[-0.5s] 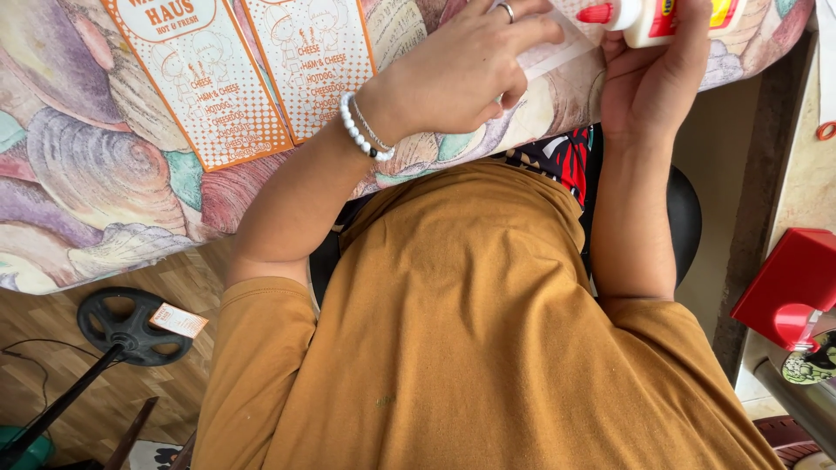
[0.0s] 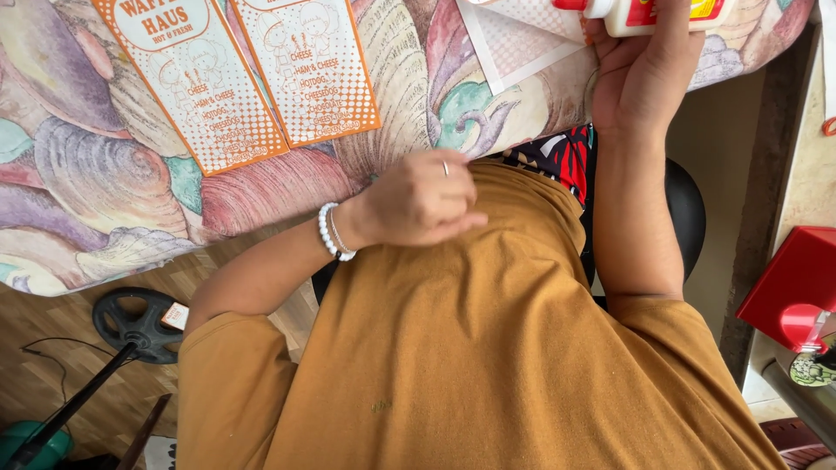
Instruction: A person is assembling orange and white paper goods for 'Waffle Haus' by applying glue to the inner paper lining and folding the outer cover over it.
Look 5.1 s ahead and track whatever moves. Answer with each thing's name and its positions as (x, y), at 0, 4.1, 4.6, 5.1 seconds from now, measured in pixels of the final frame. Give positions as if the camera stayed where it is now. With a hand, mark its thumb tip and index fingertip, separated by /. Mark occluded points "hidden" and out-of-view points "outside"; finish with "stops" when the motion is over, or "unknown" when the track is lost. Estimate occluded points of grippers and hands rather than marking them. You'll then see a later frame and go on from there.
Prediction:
white glue bottle with red label: (653, 10) (640, 39) (691, 23) (782, 26)
orange and white Waffle Haus paper sleeve: (522, 29) (579, 11) (562, 12) (544, 13)
left hand: (490, 216)/(457, 216) (544, 28)/outside unknown
right hand: outside (614, 22)/outside (669, 14)/outside (797, 16)/(820, 11)

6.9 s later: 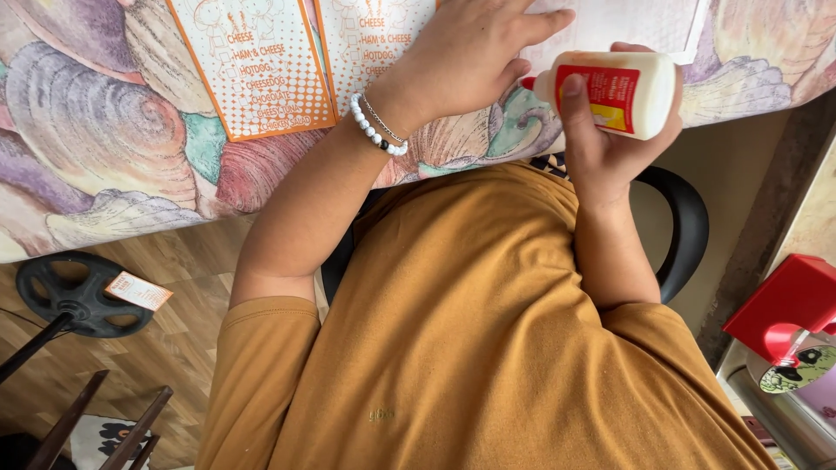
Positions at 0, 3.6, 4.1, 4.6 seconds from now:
white glue bottle with red label: (607, 91) (785, 90) (750, 101) (776, 93)
orange and white Waffle Haus paper sleeve: (614, 21) hidden (586, 58) (587, 61)
right hand: (576, 75)/(625, 56) (788, 71)/(821, 73) (744, 78)/(813, 79) (775, 69)/(809, 74)

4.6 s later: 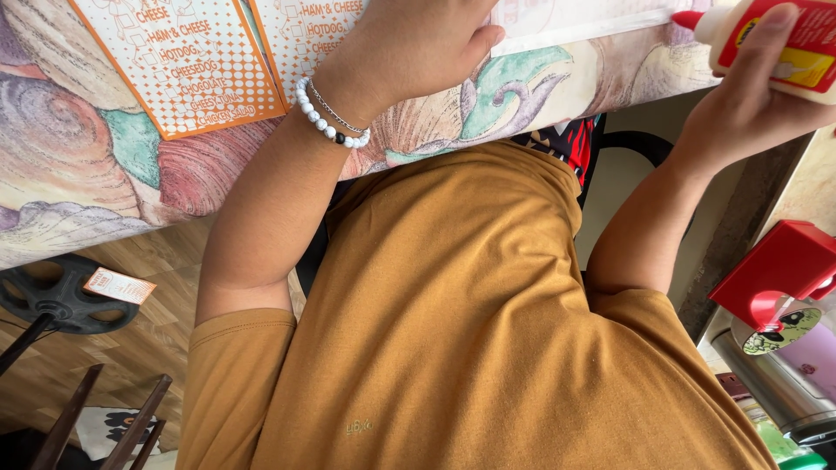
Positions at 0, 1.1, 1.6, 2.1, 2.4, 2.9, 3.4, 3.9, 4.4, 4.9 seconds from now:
white glue bottle with red label: (784, 44) (607, 69) (795, 60) outside outside stops
orange and white Waffle Haus paper sleeve: (575, 16) (528, 18) outside outside outside (641, 99) (673, 110) (789, 154) (713, 143) (618, 120)
left hand: (493, 25)/(469, 16) (492, 19)/(458, 32) unknown
right hand: (785, 16)/(822, 21) (573, 42)/(674, 12) (795, 28)/(784, 32) (807, 13)/outside (782, 77)/outside (663, 57)/outside (750, 68)/outside (770, 174)/outside outside (681, 90)/outside

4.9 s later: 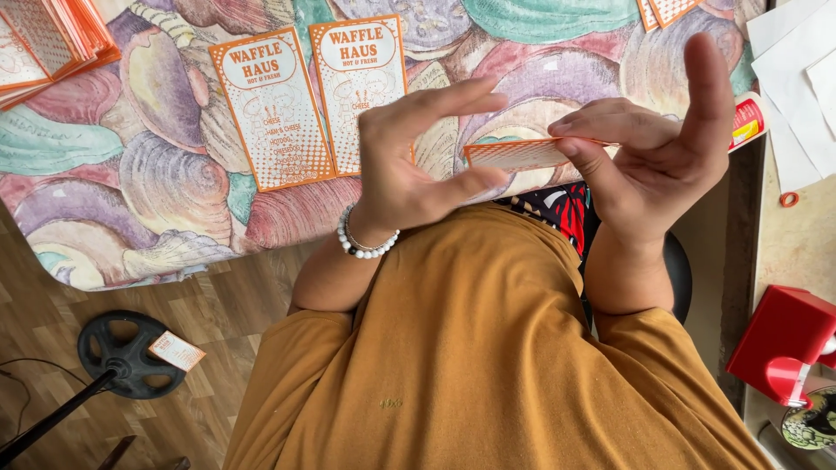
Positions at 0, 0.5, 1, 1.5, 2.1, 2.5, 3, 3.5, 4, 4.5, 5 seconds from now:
orange and white Waffle Haus paper sleeve: (529, 154) (549, 142) (567, 136) (592, 148) (597, 151) (598, 144) (547, 153) (555, 135) (536, 91) (609, 48) (672, 12)
left hand: (506, 159)/(497, 115) (494, 126)/(491, 124) (498, 117)/(494, 91) (504, 126)/(501, 124) (503, 129)/(499, 130) (523, 119)/(522, 120) (536, 122)/(534, 127) (497, 104)/(494, 112) (452, 87)/(454, 85) (445, 172)/(426, 122) (411, 152)/(408, 147)
right hand: (566, 138)/(706, 52) (647, 167)/(774, 15) (635, 130)/(751, 47) (671, 122)/(802, 59) (684, 118)/(824, 54) (688, 103)/(799, 49) (548, 114)/(562, 120) (745, 113)/(765, 44) (779, 76)/(789, 34) unknown

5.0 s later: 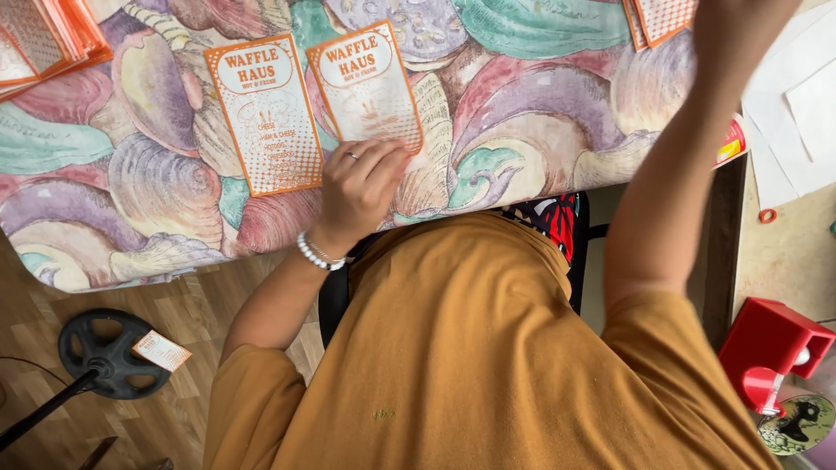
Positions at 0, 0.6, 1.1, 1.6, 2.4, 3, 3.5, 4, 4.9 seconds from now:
white glue bottle with red label: (729, 141) (729, 141) (729, 141) (729, 141) (729, 141) (696, 138) (721, 172) (534, 135) (577, 124)
orange and white Waffle Haus paper sleeve: (367, 94) (494, 95) (490, 95) (495, 95) (531, 81) (540, 76) (552, 71) (552, 79) (552, 86)
left hand: (409, 156)/(407, 151) (486, 148)/(486, 150) (522, 182)/(509, 148) (513, 162)/(490, 160) (494, 105)/(548, 107) (541, 110)/(568, 74) (517, 122)/(544, 78) (520, 135)/(546, 81) (522, 136)/(547, 81)
right hand: outside (536, 116)/(544, 83) (548, 117)/(538, 97) (531, 127)/(543, 92) (671, 95)/(706, 77) (680, 136)/(700, 133) (643, 193)/(720, 156) (532, 142)/(557, 129) (583, 124)/(621, 113)

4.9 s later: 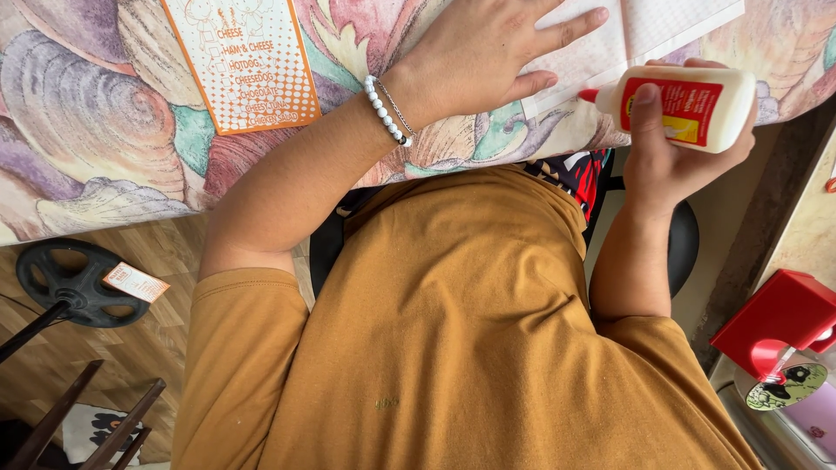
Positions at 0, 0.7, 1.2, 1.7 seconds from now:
white glue bottle with red label: (679, 107) (690, 105) (675, 123) (716, 99)
orange and white Waffle Haus paper sleeve: (620, 26) (620, 31) (610, 43) (602, 54)
right hand: (649, 82)/(703, 72) (662, 81)/(721, 72) (646, 103)/(727, 103) (689, 79)/(796, 85)

